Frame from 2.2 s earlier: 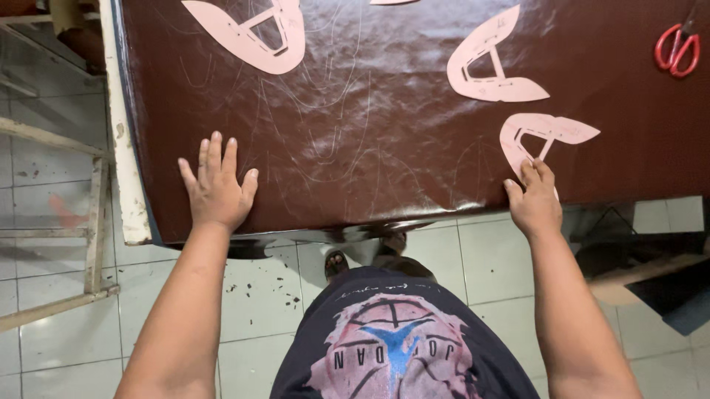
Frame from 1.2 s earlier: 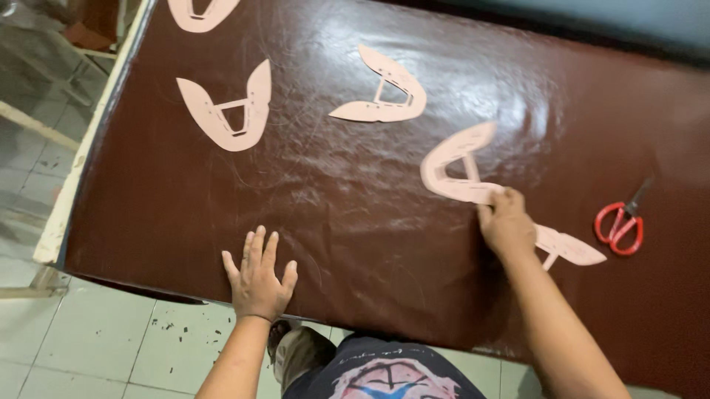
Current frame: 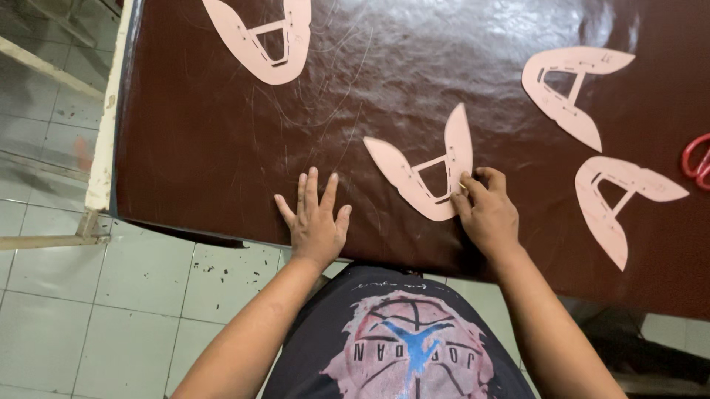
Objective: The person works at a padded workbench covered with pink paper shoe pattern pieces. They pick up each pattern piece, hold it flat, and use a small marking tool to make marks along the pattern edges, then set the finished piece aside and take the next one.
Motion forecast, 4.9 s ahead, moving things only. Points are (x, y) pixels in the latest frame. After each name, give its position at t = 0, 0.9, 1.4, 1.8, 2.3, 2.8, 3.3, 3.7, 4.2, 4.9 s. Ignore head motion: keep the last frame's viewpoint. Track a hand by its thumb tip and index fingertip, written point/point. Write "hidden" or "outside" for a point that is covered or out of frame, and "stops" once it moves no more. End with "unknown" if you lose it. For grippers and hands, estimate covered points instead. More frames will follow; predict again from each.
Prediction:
pink paper shoe pattern marked 38: (428, 165) (410, 169) (418, 170) (411, 165) stops
left hand: (348, 209)/(334, 176) (374, 205)/(361, 158) (356, 200)/(351, 175) (371, 196)/(365, 159) (370, 195)/(365, 155) (374, 197)/(365, 154) (375, 196)/(366, 153) (375, 197)/(367, 153) (376, 197)/(367, 153) (379, 212)/(376, 163)
right hand: (454, 196)/(463, 178) (445, 184)/(453, 182) (449, 199)/(466, 174) (437, 200)/(451, 185) stops

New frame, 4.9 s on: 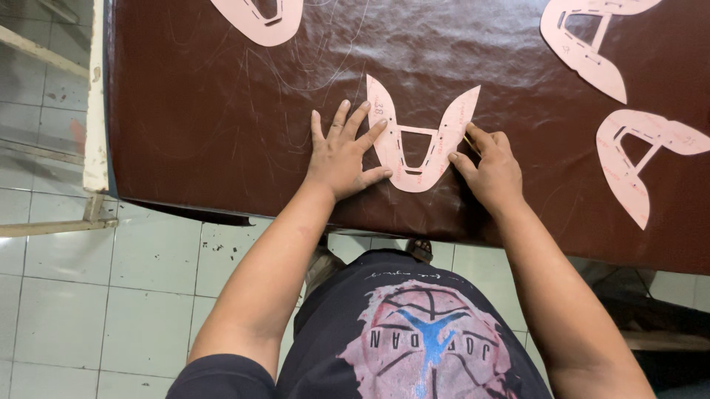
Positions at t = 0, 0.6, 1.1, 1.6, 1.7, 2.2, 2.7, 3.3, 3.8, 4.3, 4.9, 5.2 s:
thin yellowish marking tool: (470, 144) (471, 140) (381, 103) (368, 92) (367, 71) (376, 66) (412, 117) (409, 138) (441, 123) (458, 118) (481, 79) (490, 75)
left hand: (389, 174)/(384, 123) (384, 157)/(382, 131) (421, 159)/(409, 137) (414, 159)/(407, 136) (408, 159)/(403, 135) (393, 160)/(393, 143) (384, 156)/(385, 134) (385, 158)/(387, 139) (385, 159)/(386, 144) (395, 152)/(408, 122) stops
right hand: (452, 157)/(469, 126) (453, 155)/(468, 127) (379, 107)/(380, 102) (372, 96)/(370, 102) (367, 72)/(370, 73) (374, 65)/(383, 66) (408, 117)/(408, 114) (411, 141)/(405, 134) (437, 127)/(438, 124) (448, 119)/(446, 121) (476, 76)/(483, 74) (486, 72)/(493, 71)

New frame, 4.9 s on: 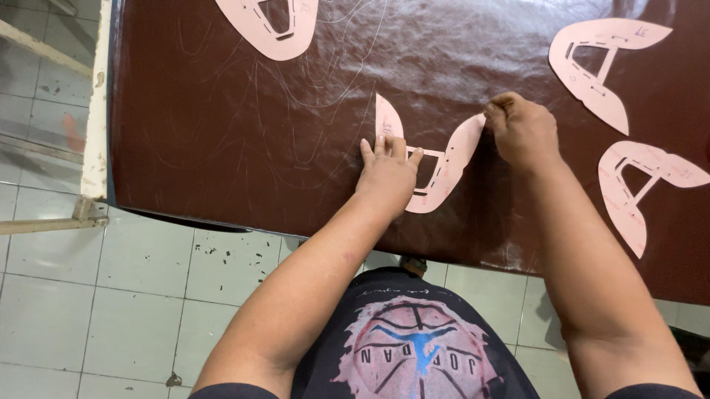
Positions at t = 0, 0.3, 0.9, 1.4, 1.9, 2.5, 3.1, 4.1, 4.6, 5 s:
thin yellowish marking tool: (491, 109) (500, 106) (460, 188) (415, 210) (410, 205) (454, 144) (394, 183) (427, 168) (417, 176) (420, 183)
left hand: (399, 177)/(417, 146) (401, 176)/(417, 146) (401, 175)/(418, 147) (394, 176)/(397, 153) (397, 184)/(398, 150) (431, 163)/(411, 137) (460, 178)/(445, 152) (403, 198)/(399, 165) stops
right hand: (487, 106)/(494, 103) (497, 103)/(503, 101) (458, 194)/(459, 189) (415, 217)/(412, 210) (412, 213)/(411, 208) (459, 148)/(455, 134) (402, 190)/(396, 188) (435, 172)/(433, 166) (418, 182)/(418, 178) (424, 186)/(425, 179)

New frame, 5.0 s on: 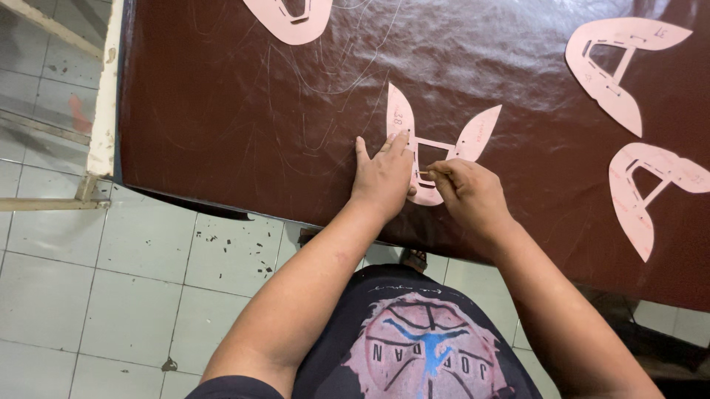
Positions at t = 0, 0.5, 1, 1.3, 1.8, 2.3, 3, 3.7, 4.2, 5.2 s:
thin yellowish marking tool: (429, 173) (429, 177) (446, 186) (447, 183) (451, 177) (458, 163) (468, 153) (442, 149) (422, 138) (522, 134)
left hand: (410, 188)/(407, 156) (410, 186)/(407, 156) (410, 189)/(410, 139) (410, 188)/(410, 139) (410, 189)/(411, 140) (411, 191)/(408, 150) (411, 190)/(407, 152) (413, 191)/(405, 156) (409, 180)/(406, 150) (419, 197)/(413, 162)
right hand: (434, 175)/(434, 169) (436, 182)/(433, 174) (448, 192)/(449, 189) (451, 185)/(451, 179) (450, 183)/(451, 178) (456, 171)/(458, 165) (476, 149)/(475, 148) (437, 150)/(434, 146) (422, 136)/(422, 134) (510, 143)/(505, 130)

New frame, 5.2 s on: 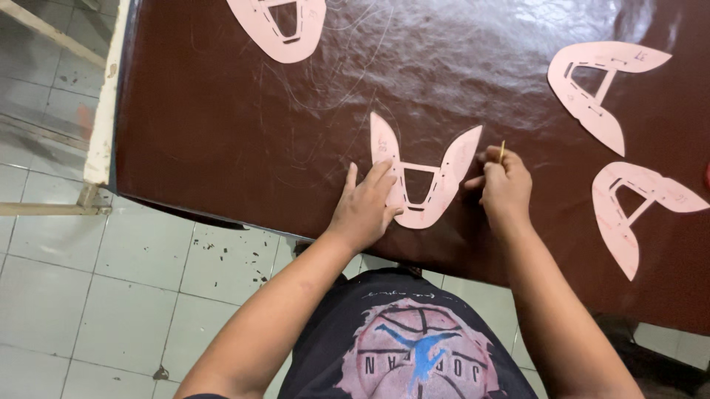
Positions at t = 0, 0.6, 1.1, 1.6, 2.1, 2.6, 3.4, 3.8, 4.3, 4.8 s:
pink paper shoe pattern marked 38: (419, 168) (438, 217) (552, 130) (435, 76) (434, 63) (434, 65) (432, 63) (432, 64) (432, 63) (433, 70)
thin yellowish marking tool: (501, 153) (474, 232) (601, 166) (486, 97) (496, 66) (495, 69) (491, 67) (490, 68) (490, 68) (489, 60)
left hand: (400, 212)/(395, 178) (434, 225)/(421, 200) (364, 172)/(357, 149) (385, 102)/(381, 56) (393, 84)/(388, 44) (394, 84)/(391, 42) (393, 84)/(390, 41) (395, 88)/(390, 41) (398, 91)/(401, 51) (401, 103)/(396, 69)
right hand: (490, 161)/(486, 149) (470, 260)/(469, 223) (574, 170)/(584, 165) (469, 104)/(476, 102) (469, 85)/(493, 50) (469, 88)/(490, 55) (467, 87)/(489, 53) (467, 89)/(489, 55) (467, 88)/(488, 54) (467, 75)/(485, 53)

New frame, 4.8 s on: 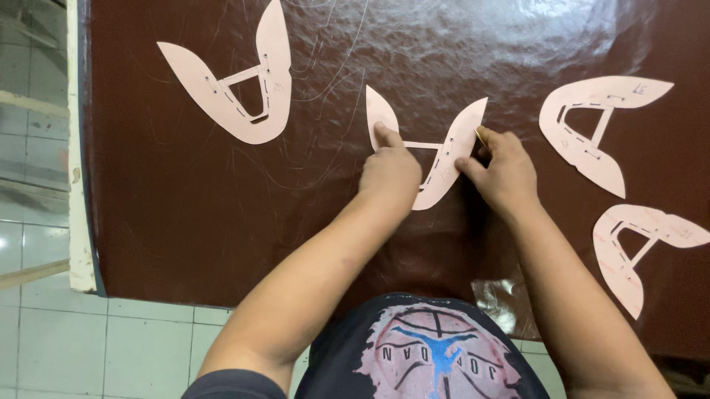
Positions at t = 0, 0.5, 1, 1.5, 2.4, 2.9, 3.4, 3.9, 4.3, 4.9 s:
thin yellowish marking tool: (481, 139) (376, 138) (374, 111) (366, 80) (411, 140) (412, 136) (416, 145) (451, 151) (455, 140) (491, 98)
left hand: (393, 180)/(383, 143) (432, 177)/(414, 163) (426, 173)/(410, 152) (411, 160)/(396, 132) (387, 177)/(382, 160) (386, 174)/(380, 155) (384, 177)/(381, 167) (386, 178)/(381, 166) (394, 170)/(417, 134) (393, 173)/(417, 136)
right hand: (460, 156)/(477, 129) (374, 144)/(374, 139) (369, 126)/(372, 126) (368, 81)/(371, 84) (412, 142)/(410, 138) (419, 137)/(420, 134) (423, 150)/(424, 146) (450, 157)/(452, 156) (455, 143)/(455, 138) (479, 100)/(481, 100)

